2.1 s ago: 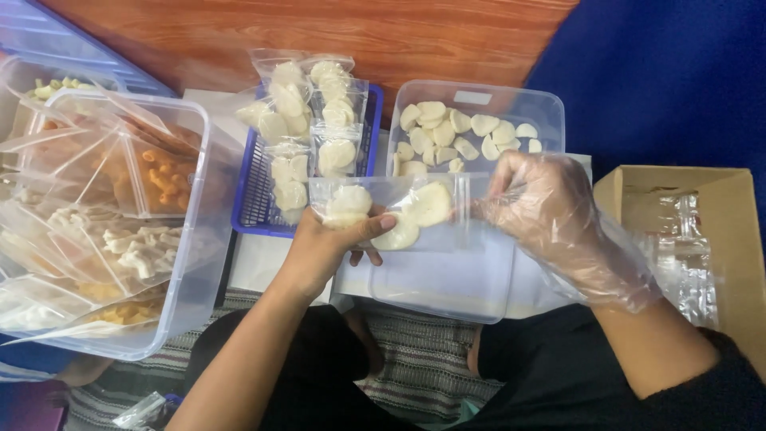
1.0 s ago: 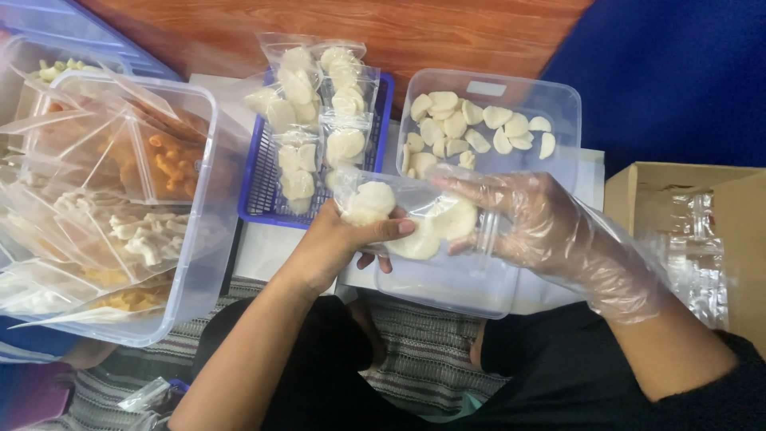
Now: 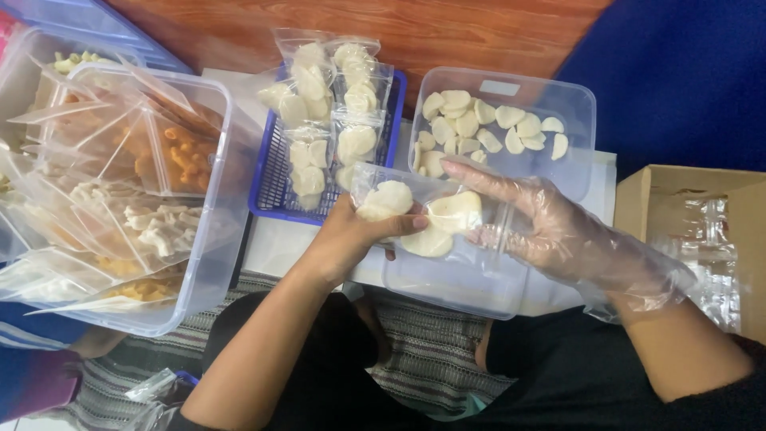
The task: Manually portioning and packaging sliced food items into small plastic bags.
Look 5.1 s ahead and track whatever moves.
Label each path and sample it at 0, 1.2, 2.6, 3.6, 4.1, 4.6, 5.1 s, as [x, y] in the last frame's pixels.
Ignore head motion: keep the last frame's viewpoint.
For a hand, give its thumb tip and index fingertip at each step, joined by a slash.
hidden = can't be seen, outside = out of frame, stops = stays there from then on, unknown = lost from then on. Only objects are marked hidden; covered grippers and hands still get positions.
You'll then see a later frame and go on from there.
small clear zip bag: [429, 212] [423, 209] [426, 213] [443, 224] [422, 217] [413, 216] [423, 208]
pale round food slices: [455, 212] [436, 197] [434, 202] hidden hidden hidden hidden
left hand: [423, 225]/[413, 213] [428, 225]/[412, 219] [443, 211]/[419, 202] [470, 257]/[448, 163] [441, 242]/[404, 172] [429, 243]/[394, 176] [434, 238]/[404, 162]
right hand: [467, 238]/[444, 164] [446, 222]/[440, 188] [464, 214]/[455, 199] [469, 205]/[458, 207] [505, 162]/[496, 156] [463, 179]/[466, 175] [485, 134]/[481, 130]

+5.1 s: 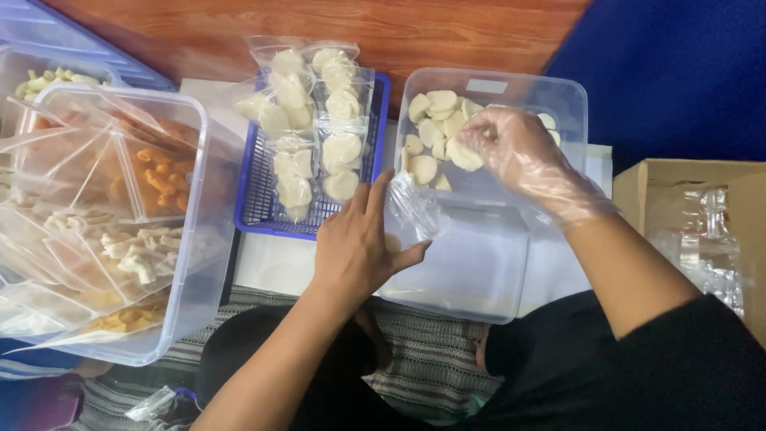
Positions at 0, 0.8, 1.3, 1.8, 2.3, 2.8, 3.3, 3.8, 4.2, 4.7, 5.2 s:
small clear zip bag: [408, 218] [431, 211] [425, 216] [425, 212] [421, 200] [425, 203] [438, 229] [436, 242] [430, 241] [416, 240] [409, 194]
pale round food slices: [463, 153] [432, 188] [425, 206] [424, 211] [420, 203] [429, 205] [438, 208] [438, 218] [429, 222] [418, 219] hidden
left hand: [422, 248]/[385, 170] [450, 239]/[416, 155] [449, 244]/[417, 163] [443, 238]/[409, 161] [441, 226]/[404, 149] [444, 236]/[408, 158] [482, 238]/[454, 207] [475, 234]/[443, 220] [464, 235]/[429, 224] [438, 233]/[408, 222] [417, 207]/[392, 203]
right hand: [469, 136]/[465, 131] [449, 181]/[436, 171] [449, 206]/[432, 187] [427, 197]/[456, 222] [431, 204]/[445, 211] [433, 212]/[434, 212] [456, 195]/[448, 189] [458, 198]/[447, 218] [449, 212]/[449, 222] [459, 218]/[452, 221] [472, 164]/[458, 167]

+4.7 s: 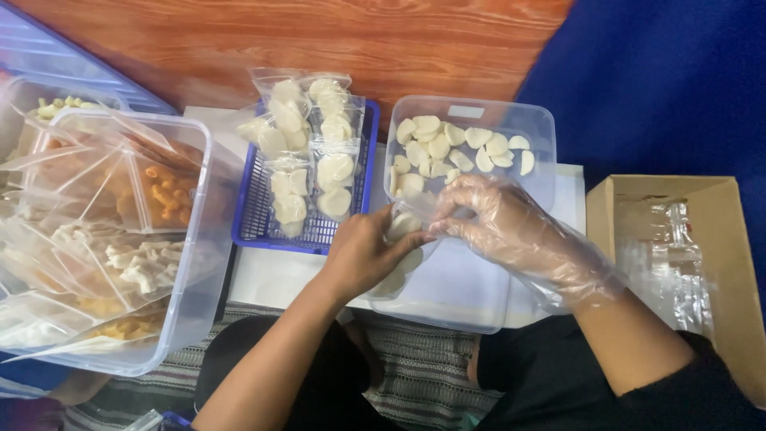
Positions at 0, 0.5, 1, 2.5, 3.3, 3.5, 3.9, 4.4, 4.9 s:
small clear zip bag: [403, 245] [396, 206] [395, 206] [416, 243] [424, 238] [422, 229] [428, 236] [428, 253] [420, 255]
pale round food slices: [405, 226] hidden hidden [439, 234] [440, 234] [437, 224] [439, 234] [438, 255] [431, 253]
pale round food slices: hidden hidden hidden [467, 179] [467, 179] [479, 188] [481, 194] [480, 217] [469, 227]
left hand: [424, 239]/[397, 230] [404, 217]/[382, 215] [394, 221]/[377, 214] [436, 234]/[412, 238] [421, 202]/[415, 237] [422, 191]/[424, 227] [424, 207]/[411, 242] [428, 225]/[388, 250] [428, 226]/[392, 253]
right hand: [441, 223]/[435, 227] [453, 177]/[441, 181] [456, 146]/[460, 138] [478, 182]/[473, 178] [478, 188]/[470, 195] [483, 192]/[484, 202] [488, 197]/[490, 216] [489, 222]/[470, 225] [480, 235]/[463, 228]

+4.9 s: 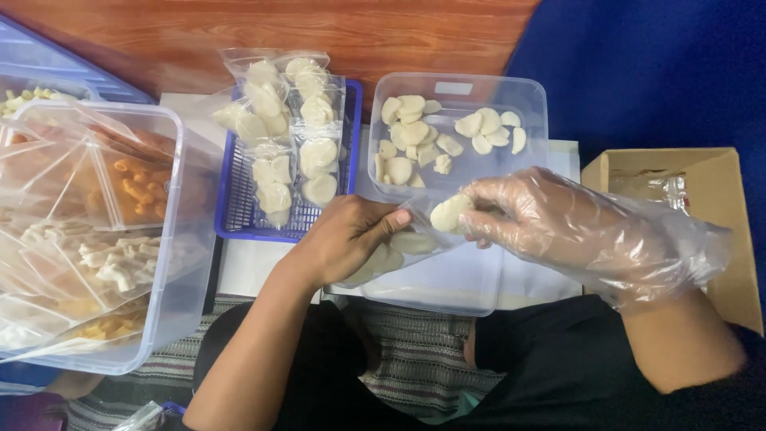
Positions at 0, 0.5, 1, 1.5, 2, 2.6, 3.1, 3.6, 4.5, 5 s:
small clear zip bag: [402, 244] [404, 245] [402, 243] [400, 234] [393, 233] [390, 240] [387, 239] [400, 253] [393, 237] [383, 214]
pale round food slices: [413, 242] [412, 246] [414, 245] [417, 227] [410, 227] [406, 238] [403, 244] hidden hidden hidden
pale round food slices: [451, 213] [461, 202] [453, 209] [423, 189] [413, 193] [405, 206] [401, 216] [404, 218] [409, 220] [392, 198]
left hand: [409, 213]/[373, 242] [406, 218]/[374, 247] [405, 212]/[370, 242] [397, 190]/[370, 228] [389, 184]/[378, 226] [383, 182]/[367, 223] [386, 192]/[372, 232] [414, 213]/[402, 235] [401, 188]/[419, 202] [371, 179]/[387, 185]
right hand: [462, 222]/[447, 214] [472, 216]/[453, 211] [462, 217]/[478, 232] [448, 190]/[427, 164] [438, 186]/[425, 167] [493, 177]/[437, 174] [425, 218]/[412, 208] [425, 226]/[413, 223] [406, 204]/[401, 204] [434, 139]/[420, 158]

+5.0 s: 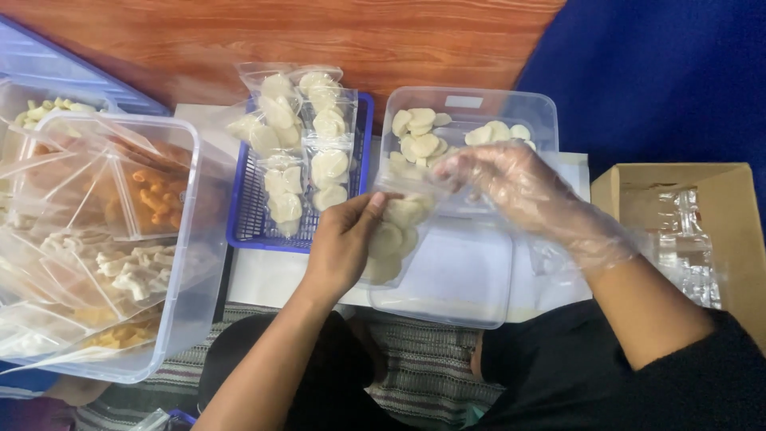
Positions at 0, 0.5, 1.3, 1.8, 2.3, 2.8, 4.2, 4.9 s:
small clear zip bag: [396, 227] [377, 218] [391, 228] [401, 247] [412, 258] [412, 259] [407, 265] [402, 272]
pale round food slices: [406, 212] [386, 204] [397, 217] [411, 233] [424, 248] [422, 251] [422, 258] [419, 264]
pale round food slices: hidden hidden [454, 136] [457, 172] [467, 184] [463, 207] [441, 227] [433, 235]
left hand: [386, 193]/[400, 199] [362, 189]/[376, 206] [372, 194]/[384, 209] [389, 201]/[404, 228] [409, 212]/[419, 242] [409, 222]/[419, 242] [408, 228]/[414, 240] [402, 231]/[405, 255]
right hand: [449, 156]/[434, 173] [480, 174]/[475, 165] [467, 144]/[460, 143] [469, 167]/[448, 149] [467, 195]/[466, 155] [468, 194]/[462, 177] [435, 213]/[430, 220] [425, 229]/[423, 229]

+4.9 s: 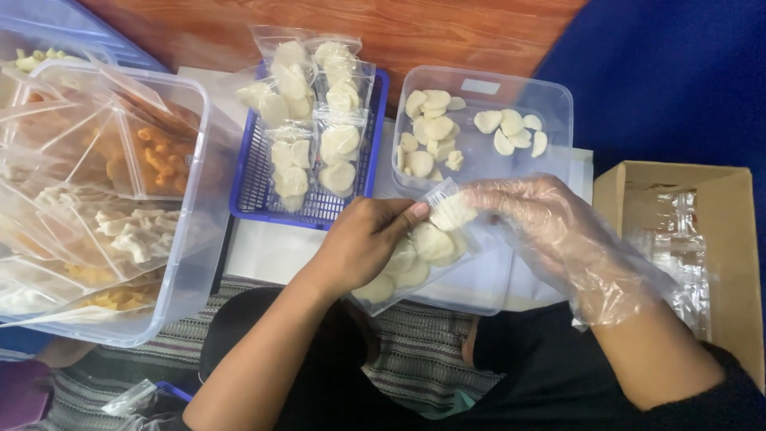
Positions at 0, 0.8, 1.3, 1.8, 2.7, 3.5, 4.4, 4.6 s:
small clear zip bag: [416, 249] [414, 255] [409, 250] [412, 245] [418, 247] [415, 261] [345, 246] [337, 226]
pale round food slices: [452, 212] [439, 222] [431, 223] hidden hidden hidden hidden hidden
left hand: [418, 208]/[417, 234] [411, 214]/[407, 248] [407, 206]/[409, 236] [408, 199]/[411, 224] [427, 203]/[419, 213] [405, 204]/[419, 217] [315, 177]/[339, 185] [302, 169]/[322, 178]
right hand: [447, 205]/[442, 206] [454, 215]/[458, 210] [442, 222]/[448, 218] [455, 210]/[433, 207] [452, 199]/[448, 198] [425, 213]/[430, 210] [326, 200]/[307, 196] [371, 178]/[354, 178]

